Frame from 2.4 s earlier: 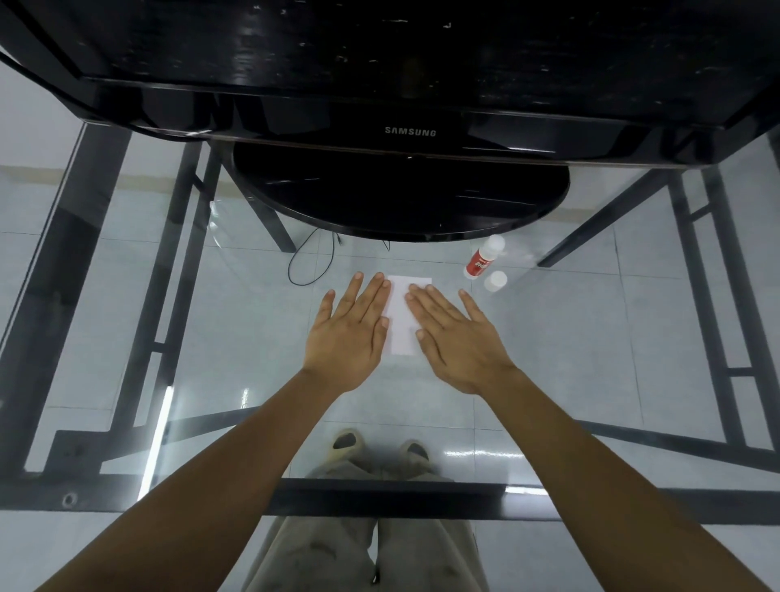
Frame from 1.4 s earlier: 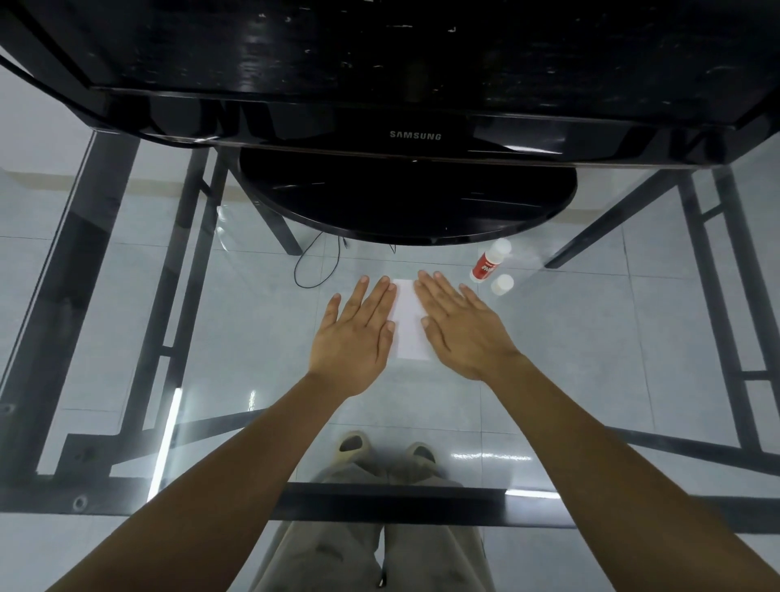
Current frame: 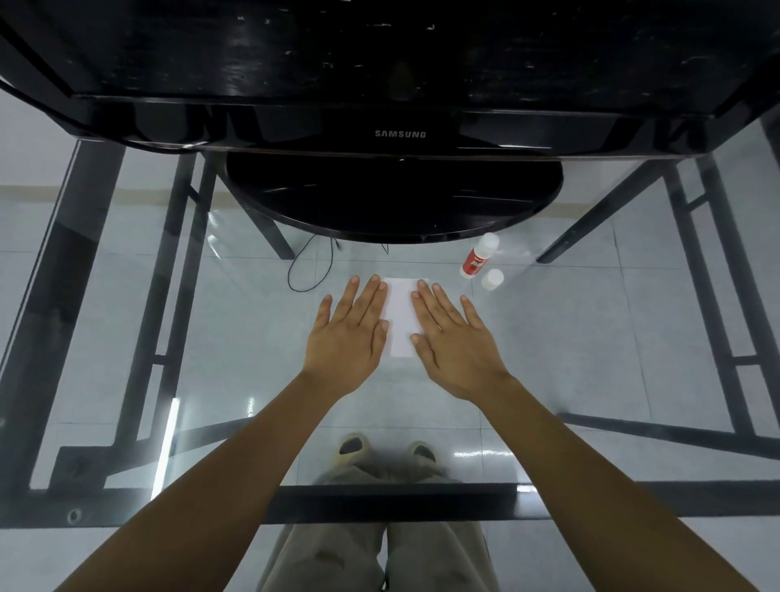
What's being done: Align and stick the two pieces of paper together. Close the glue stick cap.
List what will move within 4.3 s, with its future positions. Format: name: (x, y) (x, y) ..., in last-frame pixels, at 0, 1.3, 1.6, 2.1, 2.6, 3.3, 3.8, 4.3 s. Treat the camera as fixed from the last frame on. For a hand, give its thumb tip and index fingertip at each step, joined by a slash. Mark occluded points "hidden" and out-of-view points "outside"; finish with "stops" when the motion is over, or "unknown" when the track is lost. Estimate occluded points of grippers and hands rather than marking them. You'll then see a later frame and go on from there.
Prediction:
red and white glue stick: (479, 256) (479, 256) (479, 256) (479, 249) (467, 268) (494, 254) (505, 212) (493, 200)
left hand: (381, 320)/(377, 281) (431, 289)/(423, 252) (474, 270)/(456, 232) (476, 263)/(463, 246) (450, 270)/(453, 276) (427, 253)/(453, 284) (442, 241)/(450, 236) (411, 201)/(455, 242)
right hand: (415, 331)/(419, 287) (465, 349)/(484, 306) (490, 346)/(521, 311) (488, 345)/(519, 309) (535, 262)/(517, 264) (534, 212)/(502, 246) (545, 155)/(507, 195) (542, 153)/(510, 186)

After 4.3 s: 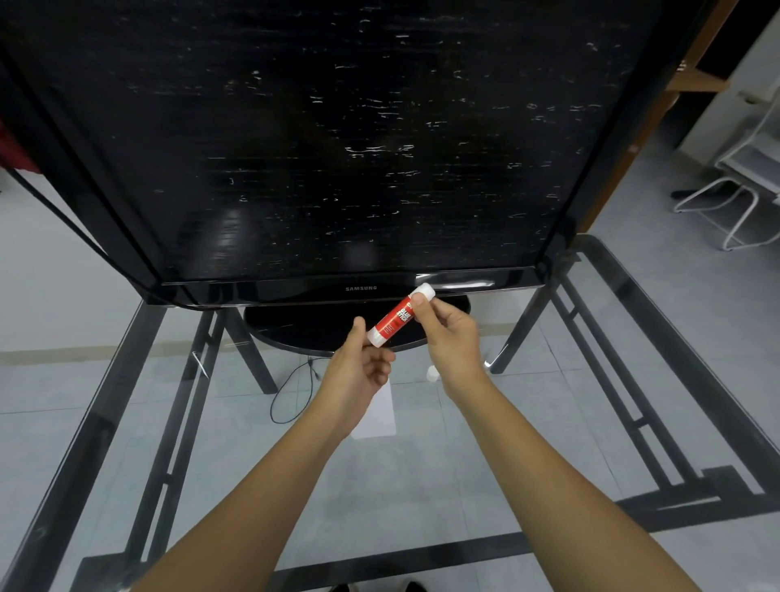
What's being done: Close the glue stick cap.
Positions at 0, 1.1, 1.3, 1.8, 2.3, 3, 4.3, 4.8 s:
red and white glue stick: (400, 316) (396, 315) (398, 300) (399, 310) (403, 308) (375, 316) (417, 332) (415, 336)
small white glue stick cap: (433, 373) (433, 373) (433, 373) (433, 373) (433, 373) hidden (449, 316) (440, 323)
left hand: (365, 320)/(389, 338) (368, 311)/(384, 327) (365, 310)/(385, 331) (366, 318)/(385, 342) (380, 319)/(389, 331) (352, 327)/(359, 324) (390, 340)/(398, 335) (390, 341)/(398, 337)
right hand: (414, 297)/(405, 310) (409, 286)/(399, 294) (409, 282)/(398, 287) (413, 292)/(403, 299) (416, 292)/(406, 291) (438, 363)/(438, 344) (452, 325)/(454, 301) (441, 333)/(442, 310)

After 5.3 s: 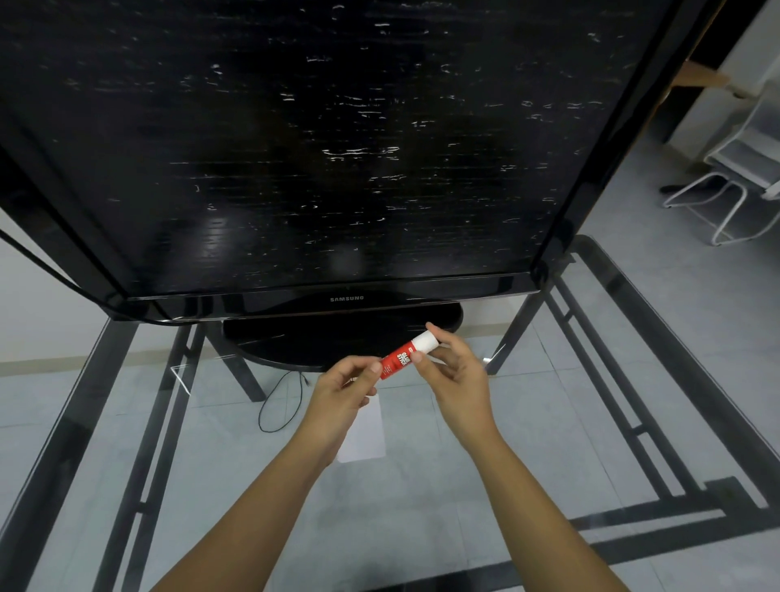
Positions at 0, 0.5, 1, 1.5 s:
red and white glue stick: (400, 359) (402, 374) (399, 381) (398, 381)
small white glue stick cap: (425, 342) (410, 362) (403, 371) (401, 371)
left hand: (377, 363)/(384, 361) (318, 389)/(307, 373) (324, 404)/(307, 379) (325, 399)/(308, 372)
right hand: (413, 356)/(423, 327) (404, 376)/(413, 348) (398, 385)/(401, 363) (393, 381)/(402, 359)

